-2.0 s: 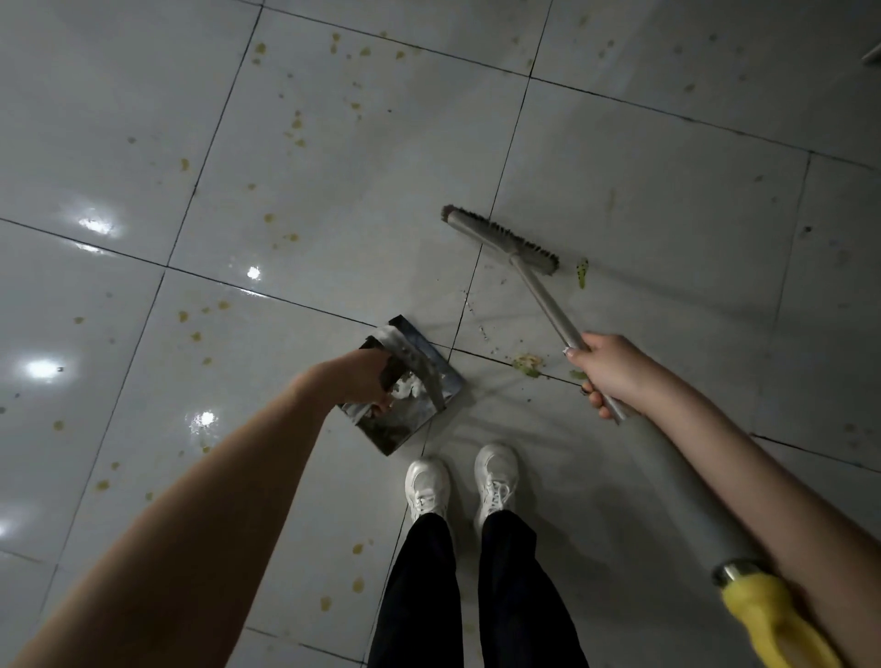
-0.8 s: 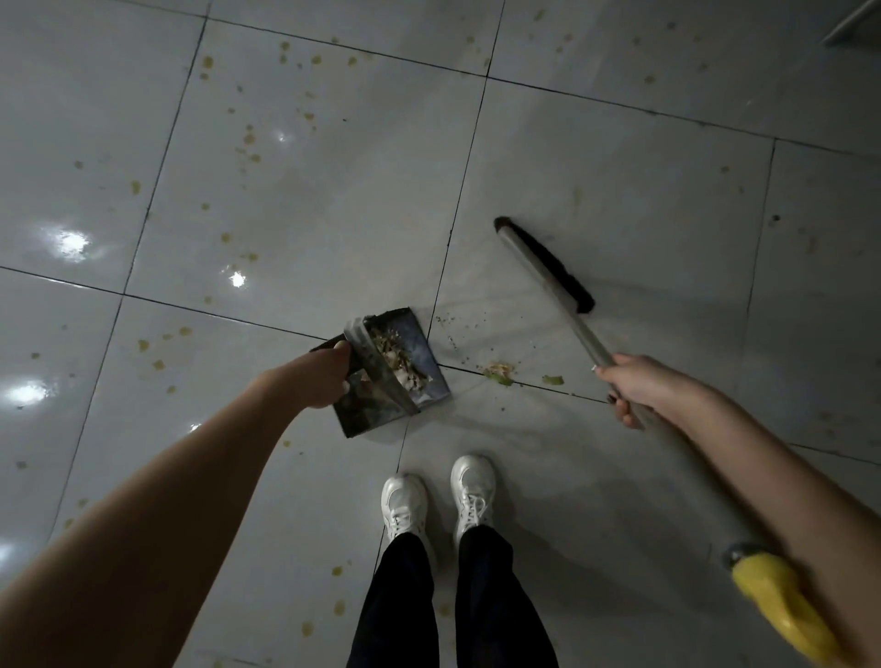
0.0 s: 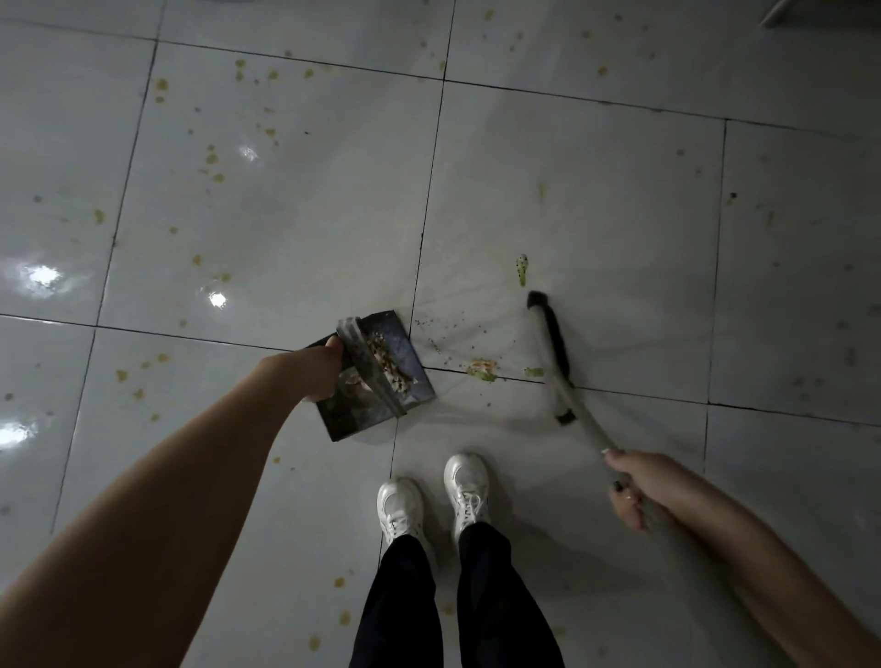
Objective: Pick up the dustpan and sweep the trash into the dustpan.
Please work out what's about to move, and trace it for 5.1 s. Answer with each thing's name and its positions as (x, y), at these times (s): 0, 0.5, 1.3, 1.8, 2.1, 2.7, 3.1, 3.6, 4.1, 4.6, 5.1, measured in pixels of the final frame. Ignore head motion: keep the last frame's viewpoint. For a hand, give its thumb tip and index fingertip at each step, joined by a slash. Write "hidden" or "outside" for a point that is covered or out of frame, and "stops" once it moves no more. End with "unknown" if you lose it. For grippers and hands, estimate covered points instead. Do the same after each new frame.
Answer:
grey broom with yellow handle tip: (600, 441) (586, 434) (567, 418) (510, 421) (506, 440) (500, 440) (520, 409) (521, 427) (510, 429) (489, 436) (511, 407)
long-handled metal dustpan: (372, 375) (369, 385) (366, 407) (379, 413) (372, 421) (372, 422) (371, 420) (369, 420) (366, 421) (361, 422) (358, 423)
clump of food scraps: (482, 369) (476, 364) (454, 369) (454, 369) (371, 414) (363, 413) (361, 415) (357, 414) (355, 416) (349, 418) (348, 416)
left hand: (334, 378)/(331, 339) (331, 385)/(343, 338) (343, 398)/(343, 353) (357, 398)/(345, 355) (351, 401)/(336, 357) (342, 408)/(328, 363) (340, 412)/(326, 359) (339, 409)/(327, 360) (337, 415)/(328, 370) (336, 415)/(326, 373) (315, 434)/(308, 409)
right hand: (608, 456)/(600, 465) (589, 434)/(600, 466) (566, 418)/(556, 426) (503, 431)/(498, 432) (507, 435)/(503, 447) (497, 443)/(501, 457) (517, 412)/(504, 416) (518, 422)/(503, 426) (508, 423)/(498, 429) (482, 432)/(491, 446) (515, 407)/(516, 423)

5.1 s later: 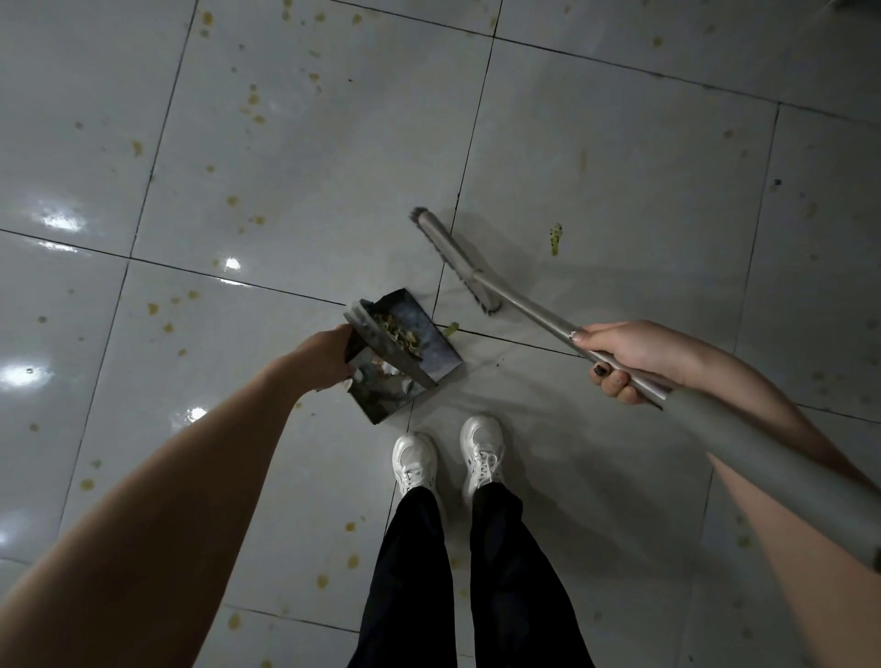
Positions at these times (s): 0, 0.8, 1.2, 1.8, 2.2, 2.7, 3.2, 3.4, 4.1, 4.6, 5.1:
grey broom with yellow handle tip: (567, 335) (545, 361) (564, 373) (522, 405) (503, 413) (465, 418) (498, 369) (469, 411) (474, 408) (570, 341) (704, 289)
long-handled metal dustpan: (401, 354) (372, 351) (356, 396) (353, 399) (347, 401) (350, 399) (350, 398) (347, 402) (345, 409) (358, 390) (459, 304)
clump of food scraps: (399, 337) (366, 343) (335, 396) (351, 395) (342, 394) (344, 390) (346, 390) (335, 397) (324, 407) (343, 392) (462, 306)
left hand: (360, 359)/(352, 336) (315, 438)/(310, 417) (322, 388)/(315, 353) (348, 379)/(347, 341) (336, 387)/(334, 350) (336, 382)/(339, 340) (332, 388)/(331, 348) (326, 390)/(324, 353) (314, 401)/(307, 364) (302, 406)/(300, 388) (416, 318)/(410, 291)
right hand: (570, 336)/(573, 349) (544, 361)/(534, 365) (561, 380)/(559, 386) (514, 420)/(522, 440) (502, 406)/(509, 424) (456, 406)/(468, 422) (490, 377)/(497, 392) (459, 405)/(475, 420) (470, 400)/(474, 413) (573, 341)/(558, 342) (700, 291)/(697, 305)

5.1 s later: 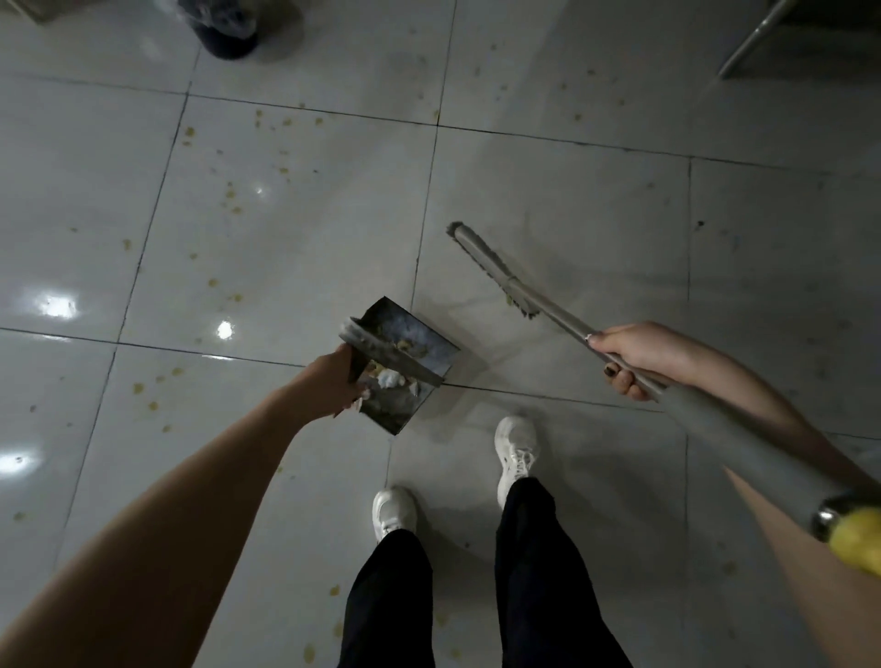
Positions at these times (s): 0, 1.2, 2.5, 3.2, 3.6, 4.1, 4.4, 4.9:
grey broom with yellow handle tip: (586, 337) (626, 264) (656, 247) (674, 279) (659, 293) (659, 294) (687, 260) (679, 280)
long-handled metal dustpan: (399, 365) (490, 289) (484, 273) (519, 267) (514, 266) (513, 271) (517, 269) (511, 277)
clump of food scraps: (391, 369) (487, 292) (476, 277) (510, 277) (506, 275) (507, 274) (507, 271) (501, 277)
left hand: (362, 381)/(357, 357) (488, 268)/(479, 240) (476, 250)/(472, 229) (521, 245)/(514, 219) (520, 244)/(511, 218) (511, 246)/(503, 223) (511, 251)/(503, 232) (495, 262)/(488, 240)
right hand: (583, 340)/(584, 351) (625, 264)/(616, 269) (649, 239)/(650, 245) (675, 275)/(671, 284) (654, 285)/(663, 301) (646, 288)/(677, 303) (678, 251)/(686, 267) (674, 273)/(671, 285)

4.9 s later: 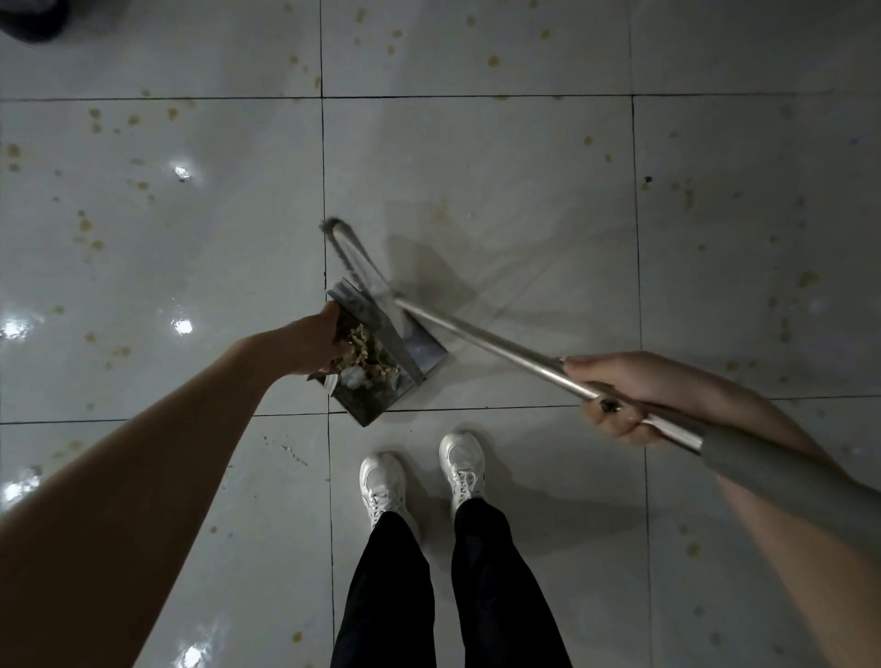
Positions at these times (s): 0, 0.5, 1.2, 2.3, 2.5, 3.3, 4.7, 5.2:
grey broom with yellow handle tip: (562, 376) (559, 354) (459, 406) (241, 563) (226, 550) (193, 620) outside outside
long-handled metal dustpan: (376, 354) (345, 377) (268, 502) outside outside outside outside outside
clump of food scraps: (362, 357) (326, 370) (252, 532) outside outside outside outside outside
left hand: (347, 343)/(342, 306) (254, 448)/(253, 435) (214, 555)/(209, 550) outside outside outside outside outside
right hand: (557, 361)/(549, 388) (556, 348)/(543, 355) (445, 411)/(451, 409) (229, 570)/(236, 569) (214, 565)/(225, 553) (190, 628)/(198, 636) outside outside

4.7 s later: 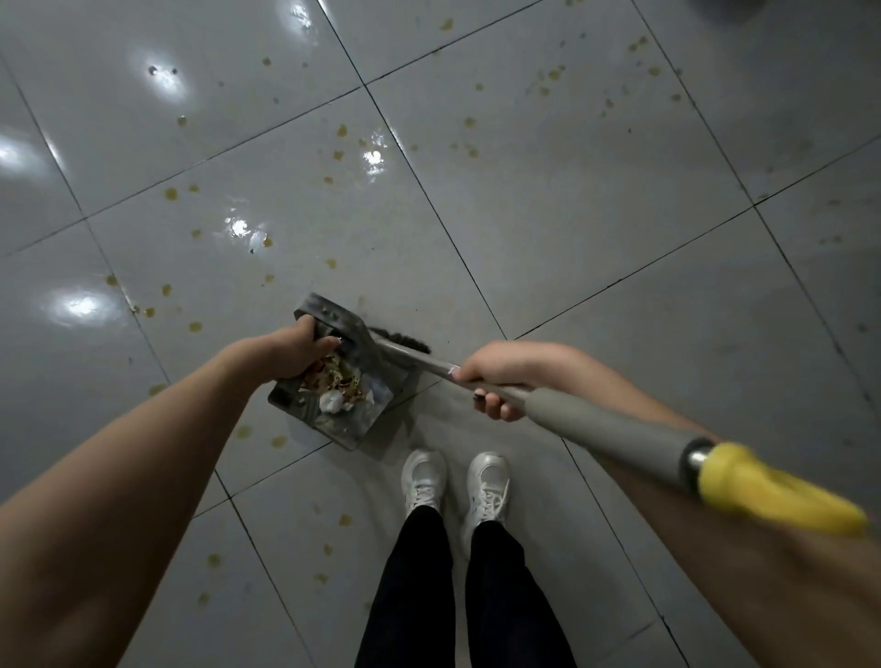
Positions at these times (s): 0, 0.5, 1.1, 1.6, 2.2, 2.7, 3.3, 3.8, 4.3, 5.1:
grey broom with yellow handle tip: (475, 381) (502, 353) (562, 391) (733, 349) hidden hidden hidden hidden hidden outside
long-handled metal dustpan: (341, 386) (361, 370) (371, 384) (372, 385) (492, 272) outside outside outside outside outside
clump of food scraps: (335, 381) (342, 383) (353, 394) (353, 379) (466, 284) outside outside outside outside outside
left hand: (337, 339)/(318, 343) (337, 368)/(325, 364) (345, 373)/(336, 364) (365, 302)/(351, 310) outside outside outside unknown
right hand: (459, 378)/(467, 387) (495, 349)/(503, 364) (544, 368)/(568, 400) (632, 291)/(649, 321) outside unknown

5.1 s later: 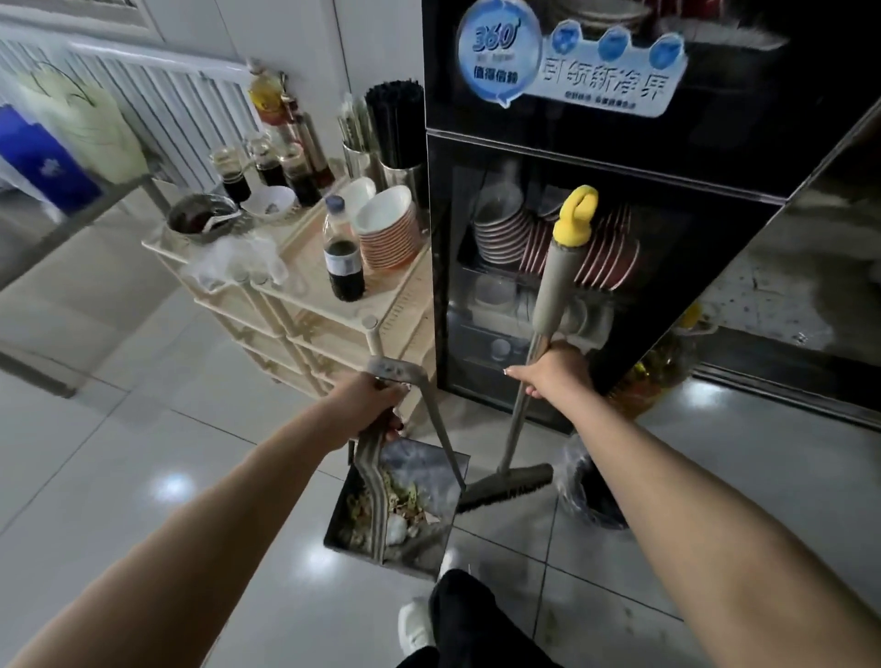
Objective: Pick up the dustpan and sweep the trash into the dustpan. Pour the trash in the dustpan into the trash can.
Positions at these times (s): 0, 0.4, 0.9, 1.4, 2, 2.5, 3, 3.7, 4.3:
grey broom with yellow handle tip: (537, 355) (518, 313) (508, 319) (503, 310) (502, 310) (500, 310) (490, 301) stops
long-handled metal dustpan: (396, 496) (412, 423) (422, 391) (423, 385) (426, 385) (432, 389) (440, 389) (466, 394) (515, 440)
clump of food scraps: (390, 511) (407, 432) (424, 398) (425, 391) (431, 391) (433, 395) (429, 397) (446, 395) (485, 443)
left hand: (404, 388)/(398, 400) (409, 361)/(403, 375) (423, 355)/(423, 363) (431, 357)/(430, 365) (438, 360)/(436, 370) (441, 361)/(438, 371) (454, 352)/(454, 359) (498, 333)/(496, 340) (574, 338)/(571, 348)
right hand: (502, 364)/(528, 369) (489, 327)/(514, 331) (486, 341)/(505, 348) (490, 329)/(503, 332) (486, 323)/(497, 332) (489, 318)/(497, 330) (489, 348)/(488, 360) (449, 420)/(477, 391) (500, 443)/(510, 459)

